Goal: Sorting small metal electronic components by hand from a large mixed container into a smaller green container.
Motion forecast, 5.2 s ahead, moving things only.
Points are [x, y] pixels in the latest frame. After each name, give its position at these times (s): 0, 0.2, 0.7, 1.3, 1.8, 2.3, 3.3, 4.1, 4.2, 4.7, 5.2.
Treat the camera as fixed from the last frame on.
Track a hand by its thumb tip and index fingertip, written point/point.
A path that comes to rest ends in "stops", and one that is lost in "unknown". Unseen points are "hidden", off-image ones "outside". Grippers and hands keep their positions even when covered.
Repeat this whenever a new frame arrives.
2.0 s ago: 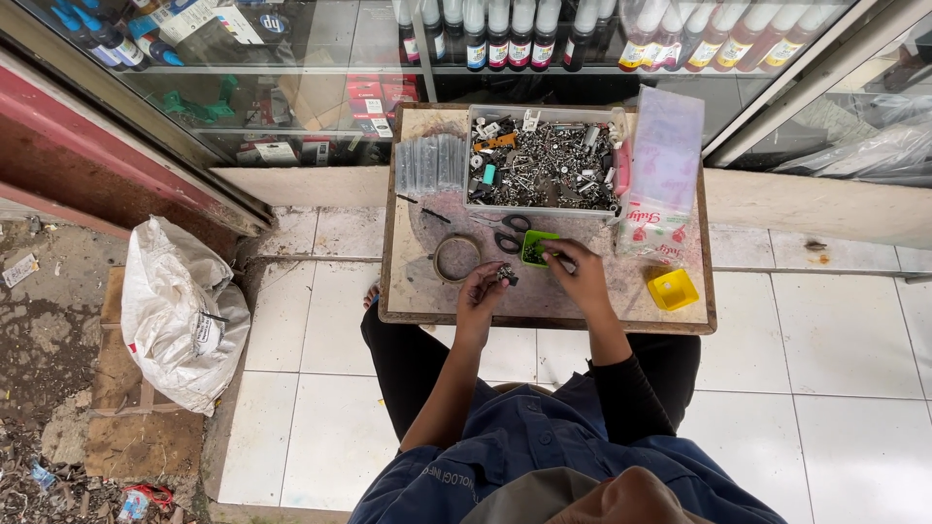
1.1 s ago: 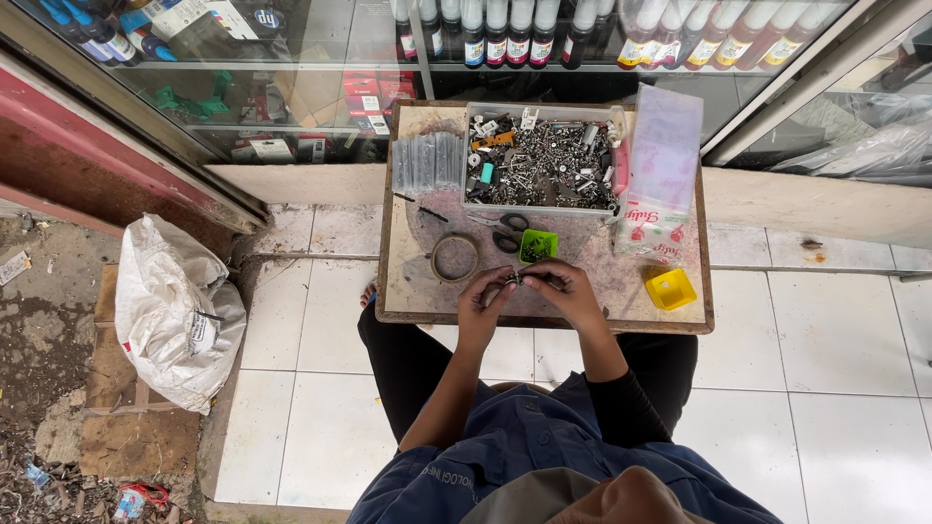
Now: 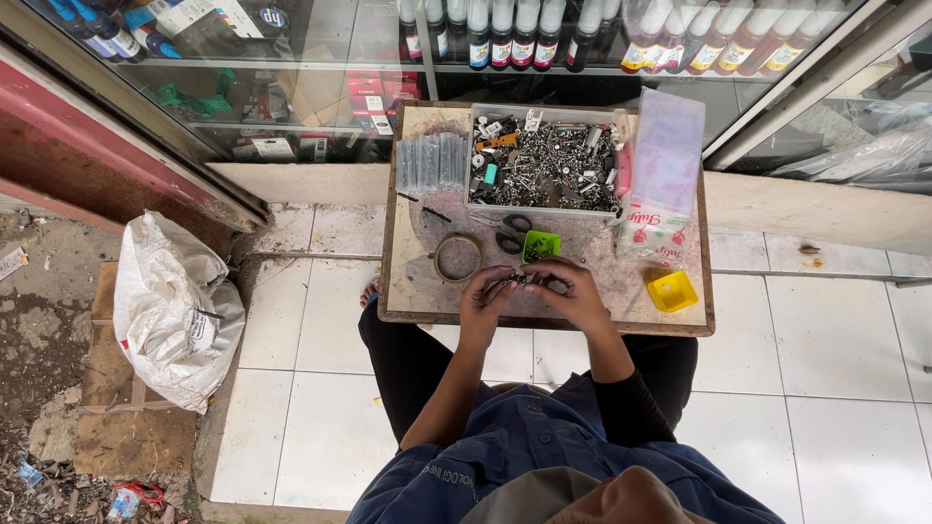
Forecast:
left hand: [517, 282]/[510, 268] [515, 282]/[507, 268] [514, 281]/[514, 270] [511, 282]/[514, 271] [512, 280]/[514, 270] [494, 276]/[496, 266] [510, 278]/[504, 268] [501, 274]/[501, 264] [502, 274]/[502, 264] [501, 275]/[502, 265] [509, 278]/[507, 267]
right hand: [524, 286]/[523, 266] [516, 290]/[520, 272] [524, 286]/[527, 271] [539, 274]/[536, 270] [534, 273]/[530, 269] [547, 247]/[549, 235] [520, 273]/[520, 271] [540, 249]/[539, 239] [533, 256]/[532, 250] [526, 267]/[523, 267] [523, 272]/[519, 260]

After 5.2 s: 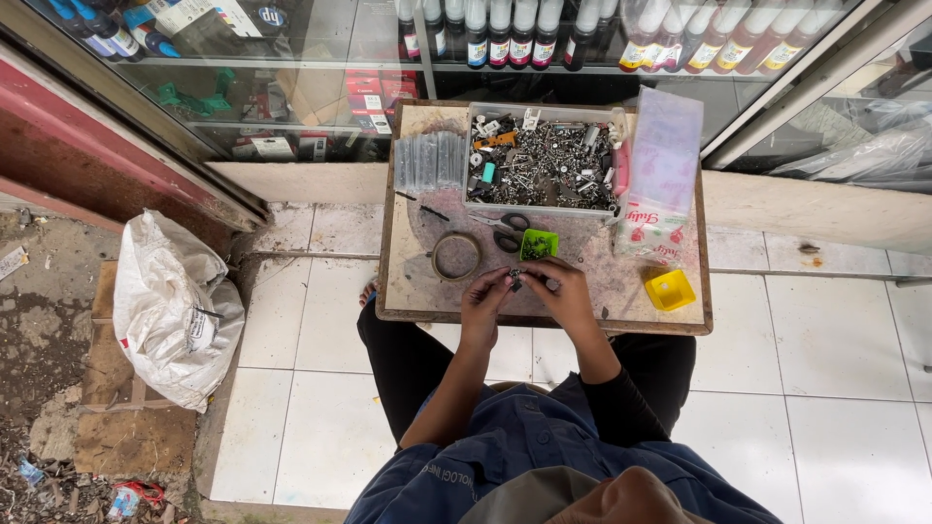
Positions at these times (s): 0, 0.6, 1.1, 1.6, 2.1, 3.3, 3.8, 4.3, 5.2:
right hand: [521, 273]/[518, 261] [529, 271]/[524, 266] [526, 270]/[523, 264] [538, 256]/[534, 246] [526, 277]/[530, 282] [520, 277]/[517, 262] [527, 270]/[526, 267] [526, 281]/[524, 277] [511, 279]/[509, 267]

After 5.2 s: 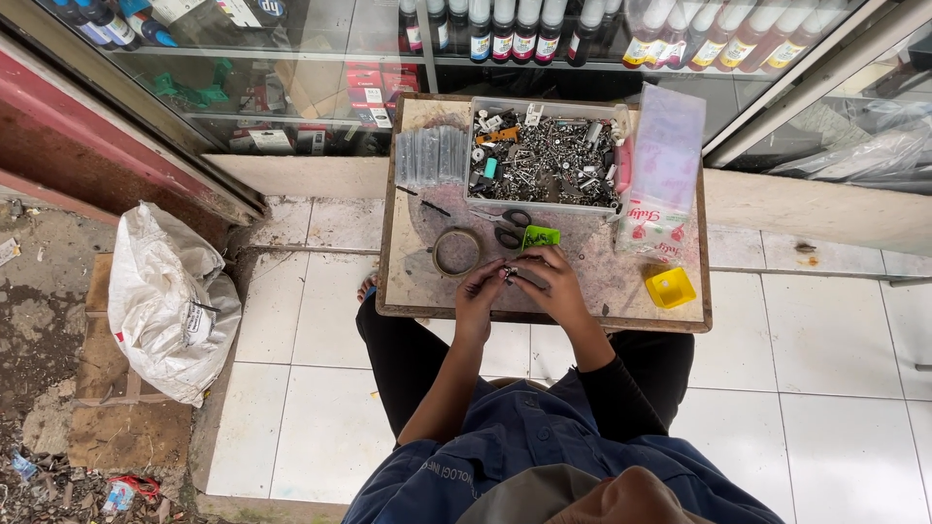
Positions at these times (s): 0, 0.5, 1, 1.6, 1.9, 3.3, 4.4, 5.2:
right hand: [512, 275]/[511, 262] [517, 276]/[525, 278] [529, 270]/[521, 260] [526, 275]/[525, 262] [522, 275]/[528, 262] [524, 264]/[521, 256] [526, 266]/[520, 259] [527, 277]/[528, 272]

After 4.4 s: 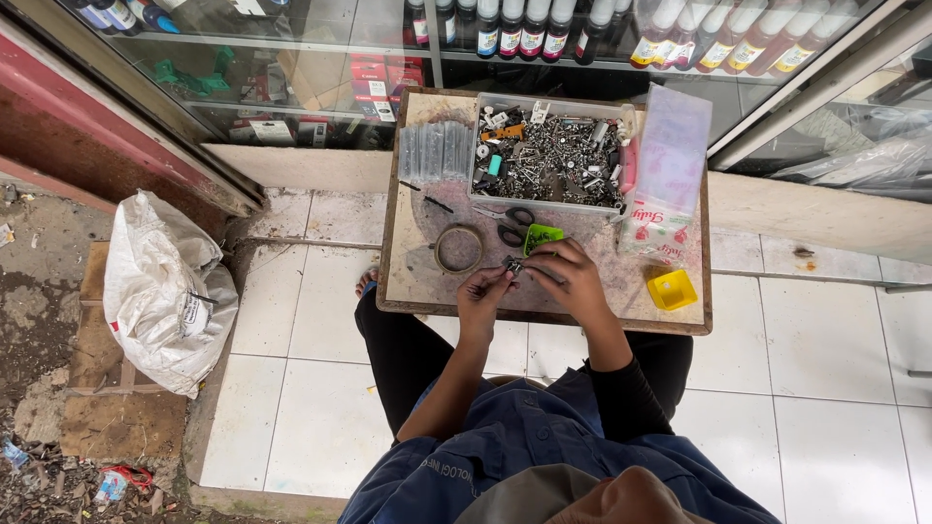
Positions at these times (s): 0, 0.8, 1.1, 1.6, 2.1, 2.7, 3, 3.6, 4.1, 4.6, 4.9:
small clump of metal components: [513, 266] [516, 270] [520, 280] [506, 268] [511, 268] [519, 271] [515, 291] [515, 332] [475, 174] hidden hidden
left hand: [510, 273]/[506, 268] [513, 277]/[509, 272] [512, 283]/[514, 277] [500, 277]/[501, 271] [505, 275]/[505, 270] [510, 282]/[512, 276] [507, 296]/[508, 289] [509, 331]/[508, 324] [485, 170]/[484, 168] [501, 157]/[500, 145] [490, 242]/[490, 230]
right hand: [529, 265]/[522, 259] [529, 276]/[530, 272] [526, 286]/[526, 279] [542, 272]/[546, 264] [528, 271]/[521, 263] [533, 272]/[530, 269] [538, 292]/[535, 288] [527, 356]/[525, 353] [543, 242]/[543, 235] [545, 244]/[546, 239] [630, 242]/[633, 237]

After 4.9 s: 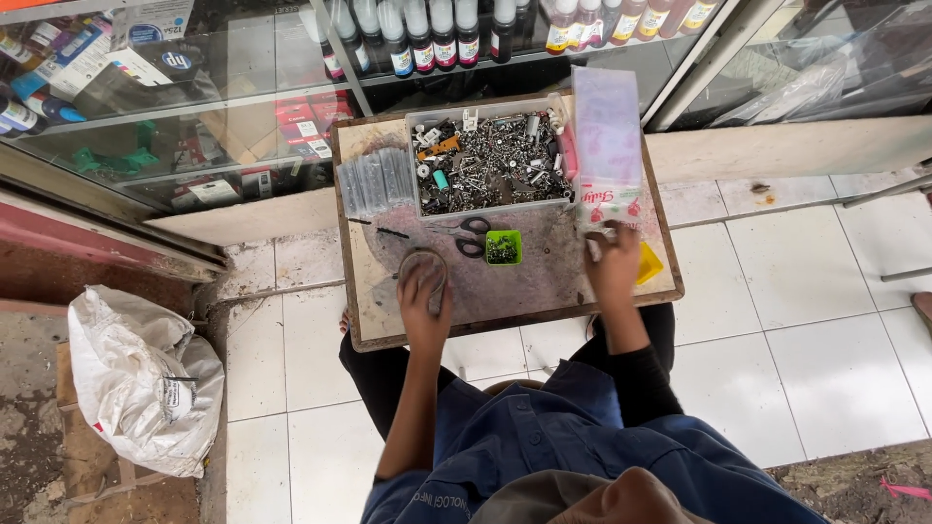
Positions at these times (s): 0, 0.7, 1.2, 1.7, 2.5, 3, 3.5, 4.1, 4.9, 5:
clear plastic bag: hidden hidden hidden hidden [539, 326] [496, 304] [470, 286] [495, 299] [488, 284] [489, 283]
left hand: [446, 282]/[443, 270] [500, 335]/[506, 327] [501, 344]/[507, 339] [496, 344]/[503, 338] [533, 346]/[535, 346] [461, 325]/[476, 344] [456, 309]/[479, 308] [487, 314]/[471, 297] [536, 321]/[533, 294] [531, 318]/[534, 290]
right hand: [588, 243]/[589, 238] [590, 245]/[597, 237] [594, 232]/[597, 229] [613, 239]/[610, 236] [536, 269]/[534, 270] [513, 266]/[517, 232] [527, 280]/[530, 275] [513, 305]/[508, 299] [526, 287]/[529, 298] [528, 284]/[530, 297]

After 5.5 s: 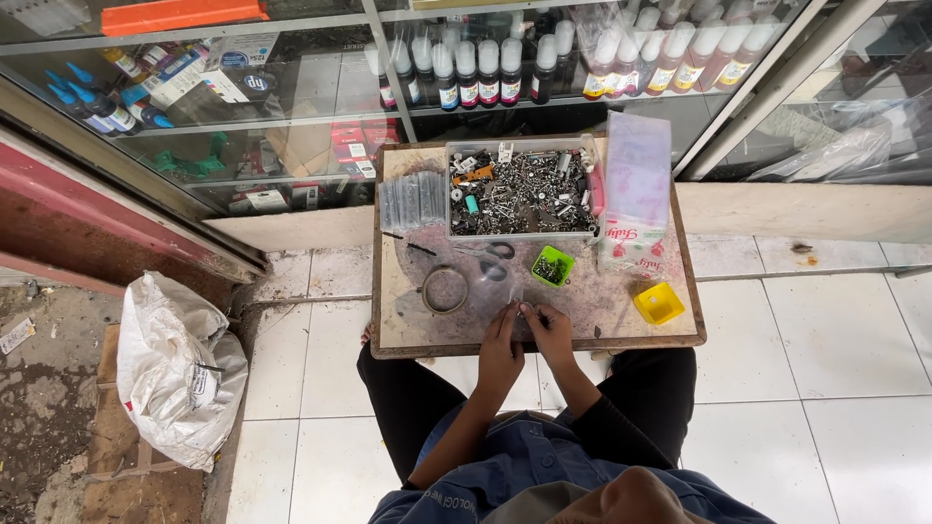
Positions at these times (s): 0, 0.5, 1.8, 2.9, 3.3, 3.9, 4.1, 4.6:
small green container: [552, 266] [552, 266] [544, 343] [532, 340] [531, 318] [526, 276] [529, 265] [525, 263]
clear plastic bag: [495, 288] [499, 288] [486, 289] [484, 286] [490, 286] [498, 275] [497, 266] hidden
left hand: [513, 338]/[518, 302] [516, 327]/[525, 300] [521, 324]/[526, 310] [511, 314]/[517, 293] [512, 310]/[514, 287] [512, 274]/[511, 255] [515, 261]/[516, 243] [518, 260]/[518, 237]
right hand: [525, 306]/[532, 323] [527, 327]/[533, 303] [539, 368]/[540, 321] [527, 362]/[532, 320] [525, 338]/[538, 297] [528, 303]/[521, 256] [532, 289]/[524, 243] [532, 280]/[525, 239]

